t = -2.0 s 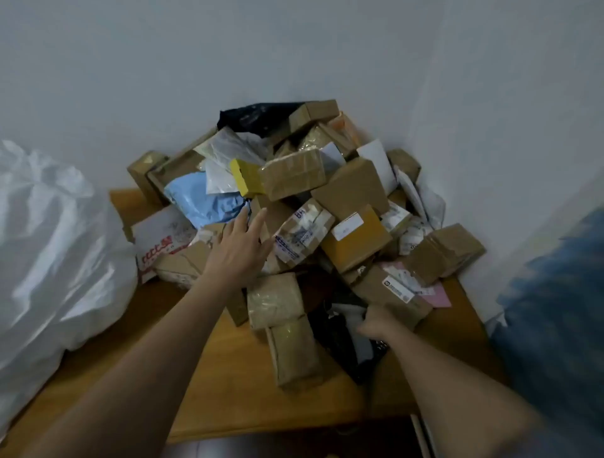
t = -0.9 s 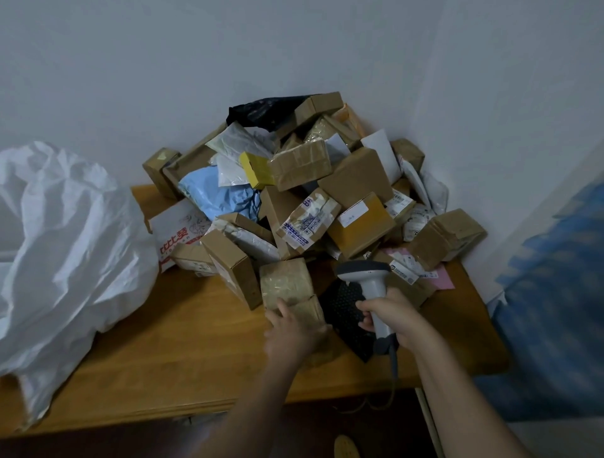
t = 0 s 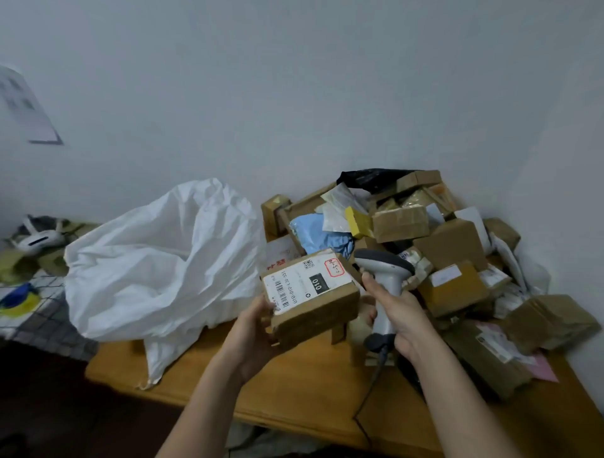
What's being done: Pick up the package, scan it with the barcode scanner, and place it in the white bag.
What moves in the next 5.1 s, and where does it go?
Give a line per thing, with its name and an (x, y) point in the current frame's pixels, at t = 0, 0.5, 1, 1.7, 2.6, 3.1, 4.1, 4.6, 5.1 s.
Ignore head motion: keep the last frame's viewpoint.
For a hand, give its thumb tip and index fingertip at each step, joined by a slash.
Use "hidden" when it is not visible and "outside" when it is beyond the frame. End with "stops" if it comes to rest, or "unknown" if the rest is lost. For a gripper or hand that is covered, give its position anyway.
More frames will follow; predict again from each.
grey handheld barcode scanner: (385, 285) (352, 275) (347, 231) (332, 175) (300, 178) (280, 204) (398, 235) (369, 215) (362, 209)
taped brown box with 010 label: (311, 297) (295, 284) (301, 225) (290, 209) (207, 179) (197, 251) (193, 255) stops
flat brown box with torn label: (338, 331) (338, 331) (338, 331) (338, 331) (338, 331) (338, 331) (327, 307) (304, 206) (304, 210)
left hand: (279, 309)/(293, 299) (258, 265)/(266, 275) (312, 241)/(296, 240) (288, 221)/(270, 214) (203, 191)/(190, 196) (183, 251)/(183, 254) (310, 274)/(331, 261) (282, 211)/(284, 183) (283, 206)/(270, 190)
right hand: (361, 275)/(362, 290) (330, 269)/(326, 268) (323, 224)/(327, 232) (329, 163)/(322, 178) (296, 166)/(292, 182) (276, 193)/(274, 208) (394, 225)/(387, 238) (356, 201)/(362, 213) (346, 195)/(357, 208)

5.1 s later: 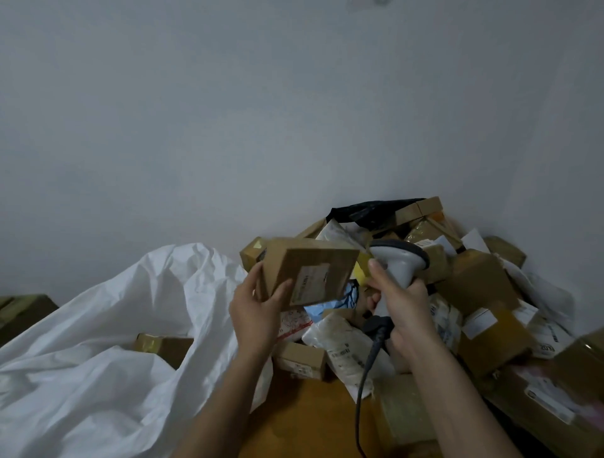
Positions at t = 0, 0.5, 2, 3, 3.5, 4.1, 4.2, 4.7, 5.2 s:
grey handheld barcode scanner: (394, 276) (408, 287) (345, 258) (339, 295) (518, 345) outside outside (581, 341) (507, 305)
flat brown box with torn label: (308, 273) (326, 279) (286, 282) (158, 333) (177, 337) stops
box with blue-printed tape and handwritten label: (445, 323) (445, 323) (445, 323) (445, 323) (445, 323) (519, 399) (519, 398) (511, 345) (462, 294)
left hand: (285, 280)/(264, 259) (274, 288)/(286, 296) (271, 300)/(267, 294) (212, 312)/(202, 304) (436, 395)/(421, 355) (479, 406)/(449, 351) (481, 403)/(450, 354) (449, 314)/(446, 320) (459, 330)/(419, 308)
right hand: (372, 261)/(383, 271) (377, 283)/(396, 285) (341, 245)/(330, 263) (335, 281)/(327, 293) (516, 325)/(500, 335) outside outside/(601, 358) (543, 334)/(549, 342) (479, 298)/(477, 306)

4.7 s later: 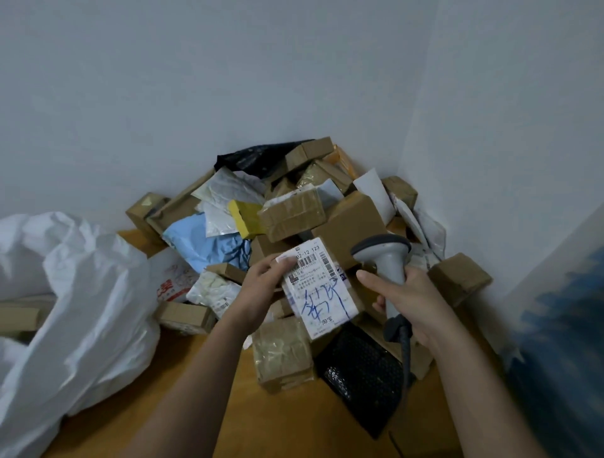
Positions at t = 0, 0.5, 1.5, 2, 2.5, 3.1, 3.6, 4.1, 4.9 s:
grey handheld barcode scanner: (389, 274) (322, 247) (294, 204) (186, 260) (94, 255) (180, 221) (255, 225) (218, 209) (188, 234)
box with blue-printed tape and handwritten label: (319, 287) (258, 244) (227, 243) outside outside (31, 290) stops
small brown box with white label: (185, 316) (185, 316) (185, 316) (185, 316) (185, 316) (185, 316) (175, 316) (159, 256) (148, 240)
left hand: (293, 260)/(297, 265) (276, 278)/(263, 257) (236, 263)/(214, 255) (19, 294)/outside (11, 279)/(14, 267) (145, 276)/(153, 265) (201, 332)/(206, 324) (134, 258)/(135, 251) (114, 226)/(139, 229)
right hand: (356, 272)/(369, 277) (294, 243)/(298, 251) (289, 186)/(277, 212) (179, 241)/(173, 266) (89, 238)/(85, 256) (175, 204)/(173, 221) (251, 209)/(246, 224) (214, 193)/(209, 206) (151, 244)/(178, 242)

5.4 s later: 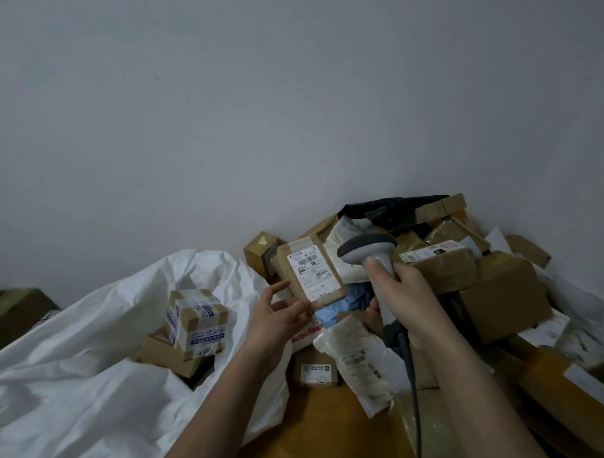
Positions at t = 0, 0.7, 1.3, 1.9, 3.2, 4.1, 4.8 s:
grey handheld barcode scanner: (377, 276) (384, 268) (347, 267) (288, 281) (506, 336) (549, 338) (505, 323)
small brown box with white label: (310, 272) (294, 283) (286, 282) (151, 288) (138, 354) stops
square box with yellowish tape: (425, 423) (425, 423) (425, 423) hidden (433, 428) (399, 365) (401, 319)
left hand: (308, 302)/(292, 282) (297, 308)/(276, 293) (285, 307)/(268, 291) (157, 310)/(131, 303) (414, 445)/(401, 375) (407, 384)/(373, 352) (379, 358)/(385, 341)
right hand: (368, 258)/(363, 275) (383, 250)/(371, 271) (341, 251)/(334, 270) (286, 262)/(282, 289) (500, 311)/(491, 335) (526, 321)/(523, 336) (470, 334)/(486, 311)

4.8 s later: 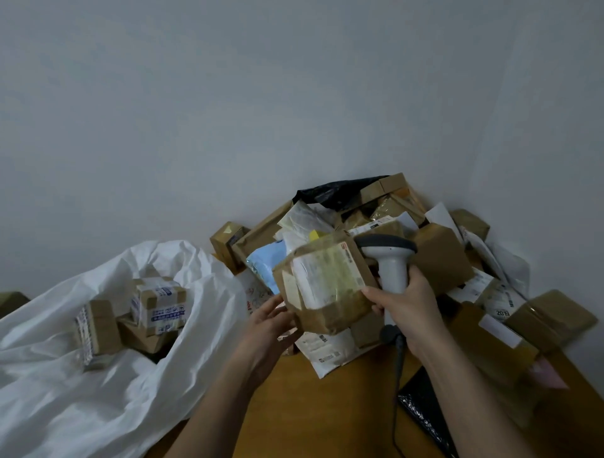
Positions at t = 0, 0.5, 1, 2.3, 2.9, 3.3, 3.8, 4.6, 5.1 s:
grey handheld barcode scanner: (392, 274) (393, 276) (408, 271) (383, 280) (397, 277) (394, 262) (423, 242) (219, 300) (180, 315)
square box with yellowish tape: (326, 282) (313, 272) (348, 269) (349, 331) (336, 268) (305, 282) (296, 285) (105, 341) (113, 349)
left hand: (295, 313)/(303, 299) (339, 320)/(275, 260) (345, 312)/(310, 254) (312, 298)/(319, 311) (349, 295)/(330, 286) (306, 296)/(280, 288) (297, 300)/(270, 295) (105, 354)/(63, 371) (130, 373)/(82, 352)
right hand: (362, 285)/(381, 267) (369, 268)/(380, 268) (376, 278)/(391, 262) (374, 307)/(363, 283) (361, 267)/(387, 276) (391, 245)/(382, 262) (424, 225)/(404, 250) (210, 280)/(213, 308) (173, 298)/(174, 323)

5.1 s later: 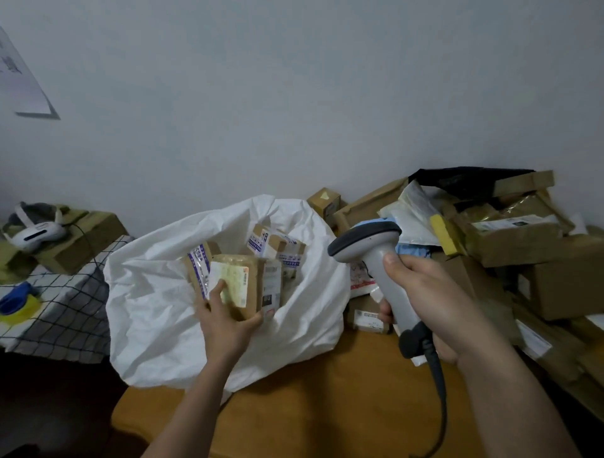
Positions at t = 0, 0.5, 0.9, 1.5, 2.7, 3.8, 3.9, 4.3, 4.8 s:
grey handheld barcode scanner: (384, 272) (396, 273) (460, 266) (548, 285) (573, 256) (553, 255) (555, 249) (603, 241) (573, 234)
square box with yellowish tape: (243, 286) (253, 342) (242, 340) (256, 343) stops
white plastic mailer: (401, 326) (401, 326) (401, 326) (398, 326) (407, 301) (392, 265) (385, 263) (381, 259) (379, 261)
left hand: (265, 313)/(223, 282) (258, 363)/(238, 324) (295, 322)/(294, 306) (437, 319)/(389, 285) (405, 251)/(404, 250) (420, 281)/(410, 269) (414, 281)/(403, 269) stops
right hand: (382, 253)/(371, 278) (395, 253)/(385, 272) (458, 248)/(445, 264) (547, 268)/(533, 279) (533, 256)/(560, 251) (555, 238)/(536, 249) (561, 235)/(540, 246) outside/(575, 240) (577, 216)/(547, 235)

